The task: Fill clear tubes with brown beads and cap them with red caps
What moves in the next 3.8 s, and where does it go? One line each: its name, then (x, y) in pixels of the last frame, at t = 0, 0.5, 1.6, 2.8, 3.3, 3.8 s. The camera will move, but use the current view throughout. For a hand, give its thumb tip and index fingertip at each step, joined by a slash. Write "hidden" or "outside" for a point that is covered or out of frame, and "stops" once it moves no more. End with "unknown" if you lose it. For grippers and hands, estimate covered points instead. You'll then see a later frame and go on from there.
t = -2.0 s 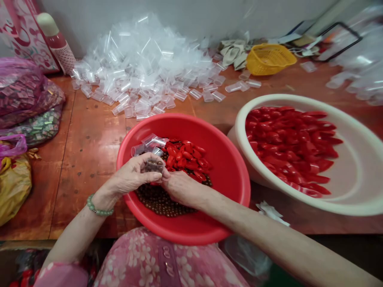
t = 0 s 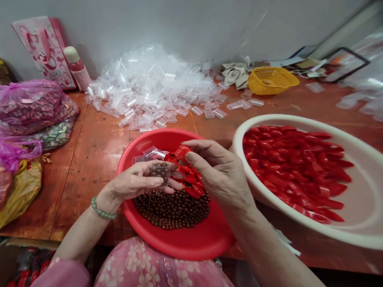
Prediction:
clear tube with brown beads: (159, 171) (161, 167) (159, 171) (157, 172) (154, 190) (80, 260)
red cap: (183, 152) (178, 153) (163, 159) (160, 160) (156, 176) (87, 248)
left hand: (164, 182)/(177, 167) (168, 178)/(174, 168) (163, 173)/(170, 172) (147, 152)/(166, 165) (152, 161)/(167, 171) (74, 250)/(89, 242)
right hand: (186, 152)/(184, 146) (178, 155)/(177, 148) (151, 188)/(157, 154) (150, 179)/(153, 153) (149, 194)/(147, 170) (129, 234)/(119, 213)

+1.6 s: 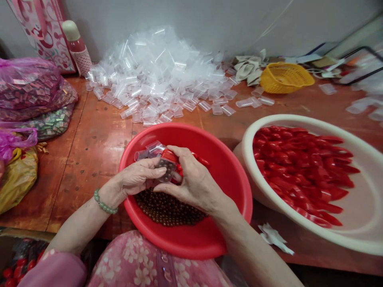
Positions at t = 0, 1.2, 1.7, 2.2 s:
clear tube with brown beads: (166, 168) (163, 169) (159, 189) (78, 257)
red cap: (170, 155) (167, 156) (162, 174) (85, 245)
left hand: (171, 172)/(178, 170) (152, 147)/(173, 162) (158, 157)/(174, 168) (72, 247)/(87, 238)
right hand: (155, 186)/(164, 149) (155, 176)/(161, 148) (154, 193)/(155, 167) (131, 233)/(121, 211)

